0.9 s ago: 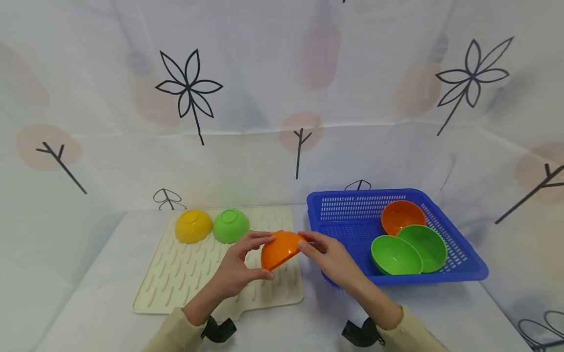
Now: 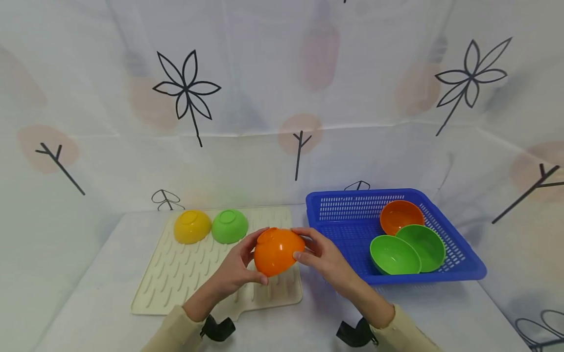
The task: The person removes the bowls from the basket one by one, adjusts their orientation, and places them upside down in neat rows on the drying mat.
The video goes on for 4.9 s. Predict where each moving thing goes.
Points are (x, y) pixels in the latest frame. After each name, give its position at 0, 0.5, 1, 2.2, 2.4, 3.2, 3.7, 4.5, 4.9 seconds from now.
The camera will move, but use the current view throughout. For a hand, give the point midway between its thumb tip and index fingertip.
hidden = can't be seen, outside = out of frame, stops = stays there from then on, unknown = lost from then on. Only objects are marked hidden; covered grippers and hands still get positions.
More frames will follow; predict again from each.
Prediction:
orange plastic bowl: (279, 251) (274, 249) (271, 246) (263, 237) (261, 234) (267, 225) stops
left hand: (279, 250) (277, 248) (274, 245) (266, 233) (266, 229) (272, 220) stops
right hand: (300, 242) (300, 242) (290, 243) (283, 236) (285, 237) (287, 233) (288, 232) (279, 234) (289, 222)

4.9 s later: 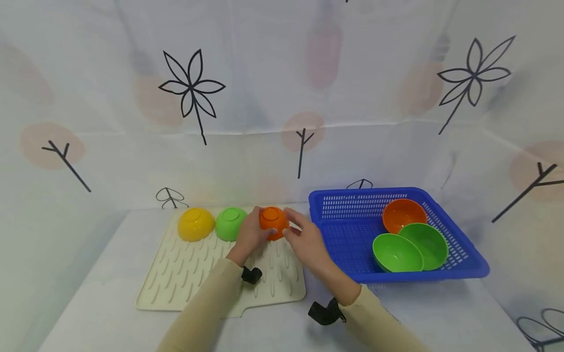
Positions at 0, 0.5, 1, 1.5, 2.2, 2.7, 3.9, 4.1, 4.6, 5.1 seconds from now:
green plastic bowl: (397, 253) (397, 253) (397, 253) (396, 253) (389, 251) (379, 240) (348, 227) (341, 232) (321, 247) (305, 255)
right hand: (292, 220) (341, 197) (379, 225) (387, 239) (394, 238) (393, 229) (369, 215) (363, 219) (344, 234) (329, 242)

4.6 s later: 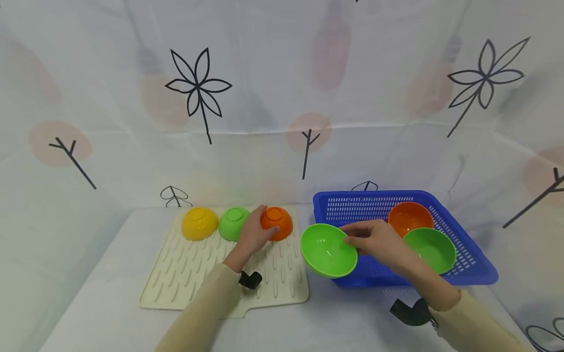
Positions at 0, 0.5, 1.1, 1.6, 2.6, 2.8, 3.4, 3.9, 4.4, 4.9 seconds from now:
green plastic bowl: (329, 250) (312, 260) (298, 261) (293, 259) (287, 257) (284, 256) (284, 252) (281, 247) stops
left hand: (280, 217) (279, 223) (287, 254) (289, 257) (281, 258) (280, 259) (276, 256) (276, 251) (282, 251) (283, 249)
right hand: (349, 237) (334, 245) (321, 247) (317, 247) (316, 248) (315, 248) (315, 249) (315, 237) (311, 233) (309, 237)

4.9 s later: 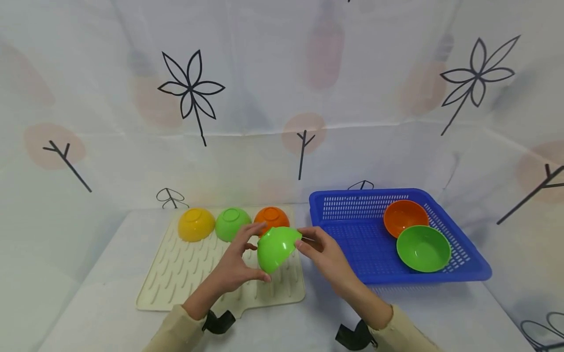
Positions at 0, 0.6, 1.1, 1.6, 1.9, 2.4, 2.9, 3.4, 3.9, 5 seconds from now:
green plastic bowl: (278, 247) (275, 251) (271, 254) (266, 253) (261, 255) (246, 264) (223, 263) (202, 263) (188, 264) (185, 266)
left hand: (278, 250) (278, 253) (274, 256) (269, 254) (263, 257) (247, 264) (226, 264) (206, 261) (194, 257) (191, 259)
right hand: (304, 238) (301, 240) (298, 242) (288, 251) (284, 255) (271, 262) (251, 276) (224, 283) (203, 286) (226, 269)

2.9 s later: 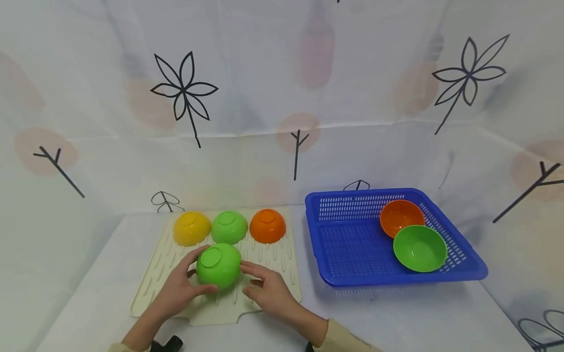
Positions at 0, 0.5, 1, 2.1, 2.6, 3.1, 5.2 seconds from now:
green plastic bowl: (219, 266) (197, 267) (183, 267) (180, 270) stops
left hand: (221, 268) (201, 264) (189, 261) stops
right hand: (247, 279) (219, 287) (198, 290) (221, 273) (281, 232) (363, 197) (442, 230)

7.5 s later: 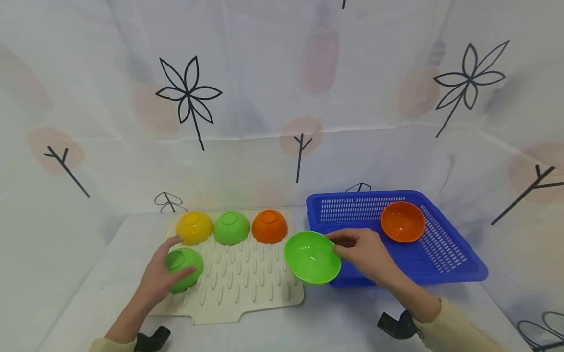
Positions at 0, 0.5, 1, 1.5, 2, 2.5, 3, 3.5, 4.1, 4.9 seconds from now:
green plastic bowl: (313, 257) (291, 263) (269, 266) (270, 265) (270, 266) (269, 266) (269, 263) stops
left hand: (196, 253) (230, 254) (256, 266) (263, 268) (266, 267) (263, 266) (262, 266) (260, 265) (264, 266) (265, 269)
right hand: (338, 244) (316, 251) (297, 254) (296, 253) (295, 252) (294, 254) (295, 251) (290, 252) stops

